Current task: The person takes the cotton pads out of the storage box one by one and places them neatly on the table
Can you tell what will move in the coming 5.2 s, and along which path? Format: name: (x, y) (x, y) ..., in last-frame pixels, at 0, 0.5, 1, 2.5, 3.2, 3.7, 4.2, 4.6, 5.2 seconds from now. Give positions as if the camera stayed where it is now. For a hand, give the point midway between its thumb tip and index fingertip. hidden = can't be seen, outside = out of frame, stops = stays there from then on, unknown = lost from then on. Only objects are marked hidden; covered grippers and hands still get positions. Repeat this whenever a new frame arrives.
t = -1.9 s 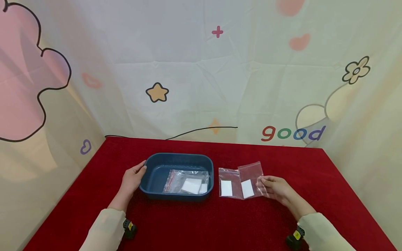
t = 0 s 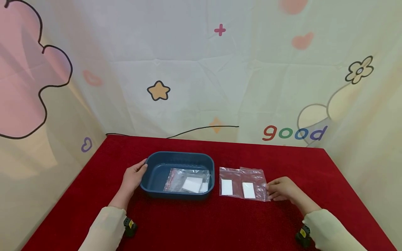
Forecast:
right hand: (264, 184) (264, 186) (264, 186) (247, 150) (225, 142) (208, 145) (197, 149) (193, 153) (187, 160)

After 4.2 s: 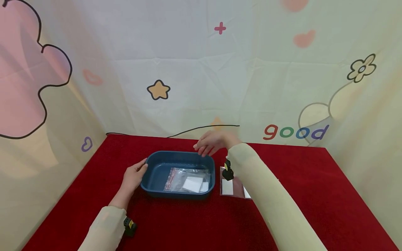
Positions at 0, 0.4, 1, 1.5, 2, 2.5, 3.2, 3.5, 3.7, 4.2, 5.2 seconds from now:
clear zip bag with white cotton pad: (189, 180) (189, 180) (189, 180) (188, 180) (188, 180) (186, 181) (186, 175) (186, 171) (187, 170) (189, 164) (197, 161)
right hand: (198, 148) (194, 152) (188, 159) (189, 165) (190, 169) (190, 170) (189, 164) (189, 160) (190, 159) (193, 154) (202, 153)

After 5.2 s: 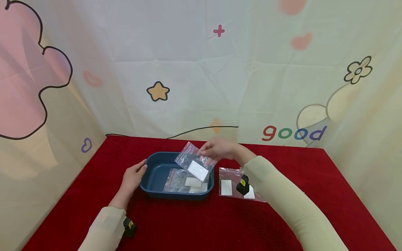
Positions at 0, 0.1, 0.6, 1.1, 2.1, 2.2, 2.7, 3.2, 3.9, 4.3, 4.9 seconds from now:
clear zip bag with white cotton pad: (196, 162) (197, 163) (204, 163) (211, 166) (230, 173) (233, 174) (246, 177) (259, 179) (271, 182) (276, 183) (280, 185)
right hand: (201, 153) (203, 154) (211, 155) (218, 160) (235, 167) (237, 168) (249, 171) (261, 174) (273, 177) (278, 177) (281, 178)

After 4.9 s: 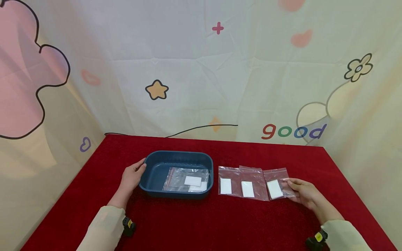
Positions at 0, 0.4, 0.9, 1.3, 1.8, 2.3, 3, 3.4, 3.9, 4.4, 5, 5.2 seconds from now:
right hand: (280, 177) (279, 177) (280, 180) (282, 180) (281, 180) (282, 181) (281, 169) (269, 161) (248, 155) (235, 149) (223, 144) (217, 144)

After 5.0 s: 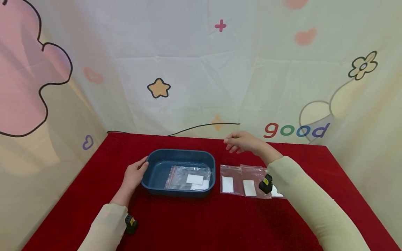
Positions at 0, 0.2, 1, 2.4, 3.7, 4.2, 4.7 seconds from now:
right hand: (225, 142) (219, 143) (199, 144) (189, 158) (192, 169) (192, 167) (190, 165)

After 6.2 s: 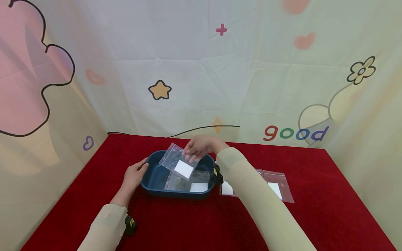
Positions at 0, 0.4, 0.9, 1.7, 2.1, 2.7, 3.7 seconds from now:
clear zip bag with white cotton pad: (180, 162) (182, 160) (190, 159) (200, 159) (206, 165) (213, 174) (229, 193)
right hand: (187, 152) (190, 151) (198, 151) (209, 152) (214, 160) (221, 169) (235, 185)

